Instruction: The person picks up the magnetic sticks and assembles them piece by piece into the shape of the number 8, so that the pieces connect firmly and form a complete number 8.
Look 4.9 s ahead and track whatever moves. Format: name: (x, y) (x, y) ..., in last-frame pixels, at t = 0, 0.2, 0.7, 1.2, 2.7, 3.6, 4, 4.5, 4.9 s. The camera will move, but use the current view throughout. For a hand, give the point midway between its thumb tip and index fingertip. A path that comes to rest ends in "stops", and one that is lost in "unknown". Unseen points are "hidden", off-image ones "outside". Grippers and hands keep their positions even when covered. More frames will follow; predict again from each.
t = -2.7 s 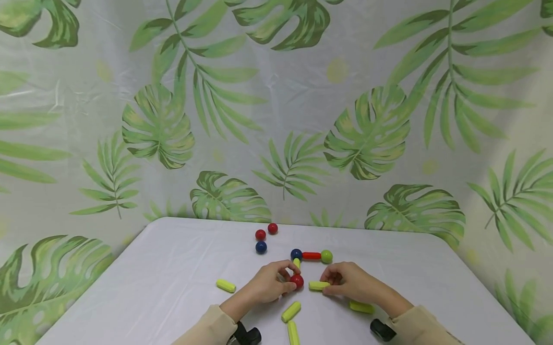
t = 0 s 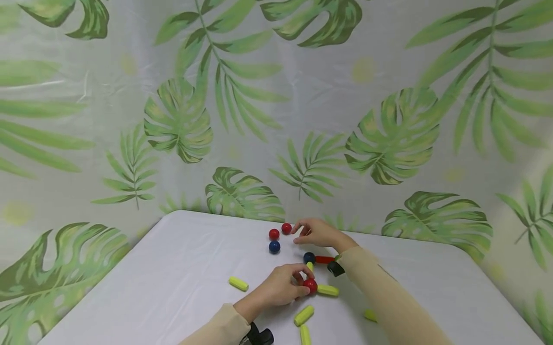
blue magnetic ball: (274, 247) (274, 247) (274, 247) (278, 248) (326, 247) (347, 275) (349, 284) (348, 286) (346, 287)
right hand: (297, 237) (291, 238) (281, 242) (280, 247) (326, 245) (349, 273) (352, 283) (350, 284) (347, 285)

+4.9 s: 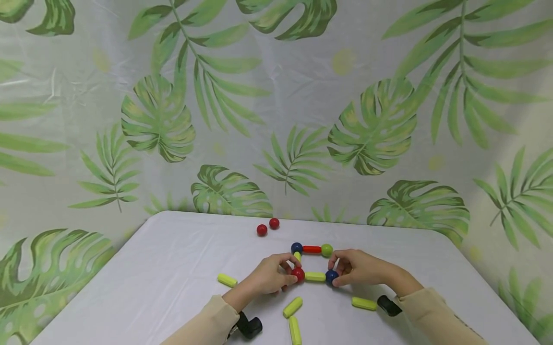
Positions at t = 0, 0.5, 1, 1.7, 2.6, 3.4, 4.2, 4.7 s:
right hand: (333, 275) (334, 276) (333, 269) (316, 303) (298, 329) (298, 333) (299, 333) (303, 325)

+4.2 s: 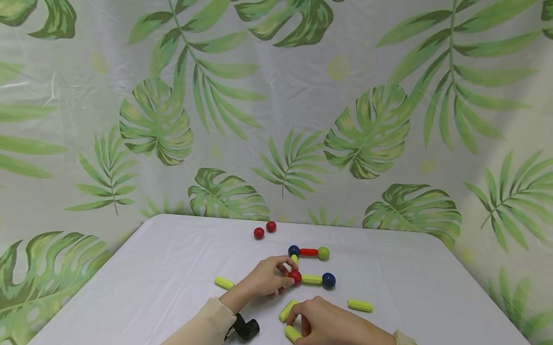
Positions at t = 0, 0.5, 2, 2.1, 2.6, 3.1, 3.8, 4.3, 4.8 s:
yellow-green magnetic stick: (312, 280) (312, 280) (312, 280) (312, 280) (312, 280) (312, 278) (311, 272) (313, 268) (313, 267)
blue magnetic ball: (328, 280) (328, 280) (328, 280) (328, 280) (328, 280) (328, 279) (327, 273) (329, 269) (329, 269)
yellow-green magnetic stick: (294, 334) (297, 327) (327, 260) (327, 261) (326, 263) (325, 264) (324, 258) (327, 254) (326, 254)
left hand: (300, 275) (299, 275) (299, 275) (299, 275) (299, 274) (299, 274) (299, 268) (301, 263) (300, 263)
right hand: (297, 334) (301, 327) (330, 258) (331, 258) (329, 263) (329, 263) (330, 259) (331, 254) (331, 254)

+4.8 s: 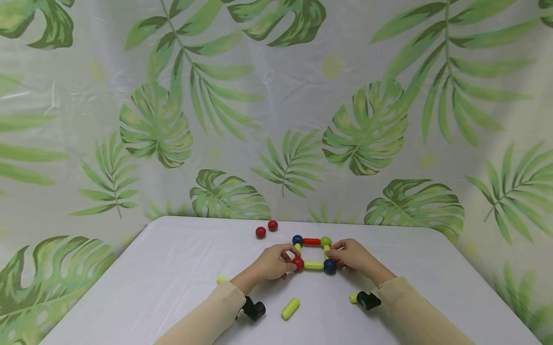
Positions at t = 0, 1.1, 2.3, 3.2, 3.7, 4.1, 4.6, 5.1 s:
yellow-green magnetic stick: (290, 309) (290, 309) (294, 308) (295, 286) (296, 277) stops
left hand: (301, 261) (296, 300) (298, 309) (299, 284) (301, 275) (301, 275) (301, 275) (294, 269)
right hand: (332, 251) (308, 257) (301, 262) stops

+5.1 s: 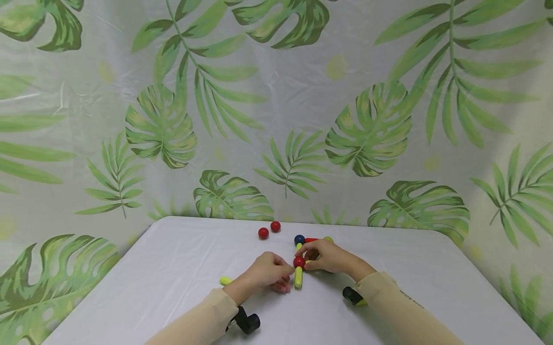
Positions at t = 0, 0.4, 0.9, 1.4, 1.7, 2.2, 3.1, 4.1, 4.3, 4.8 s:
red magnetic ball: (264, 234) (264, 234) (264, 234) (264, 234) (264, 233) (264, 233) (272, 239) (292, 291) (295, 298) (297, 296)
left hand: (297, 270) (283, 250) (268, 229) (269, 229) (269, 229) (270, 231) (278, 239) (296, 291) (299, 296) (302, 295)

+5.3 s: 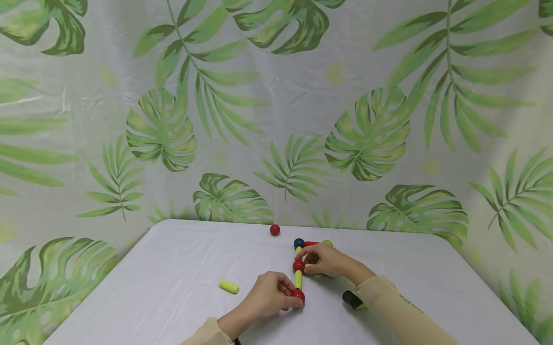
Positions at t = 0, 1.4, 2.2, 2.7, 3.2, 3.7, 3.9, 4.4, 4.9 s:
yellow-green magnetic stick: (361, 307) (361, 307) (361, 307) (361, 307) (361, 307) (361, 307) (361, 304) (361, 304) (352, 299)
right hand: (303, 266) (303, 266) (314, 261) (332, 266) (352, 287) (362, 301) (365, 302) (367, 303) (358, 300)

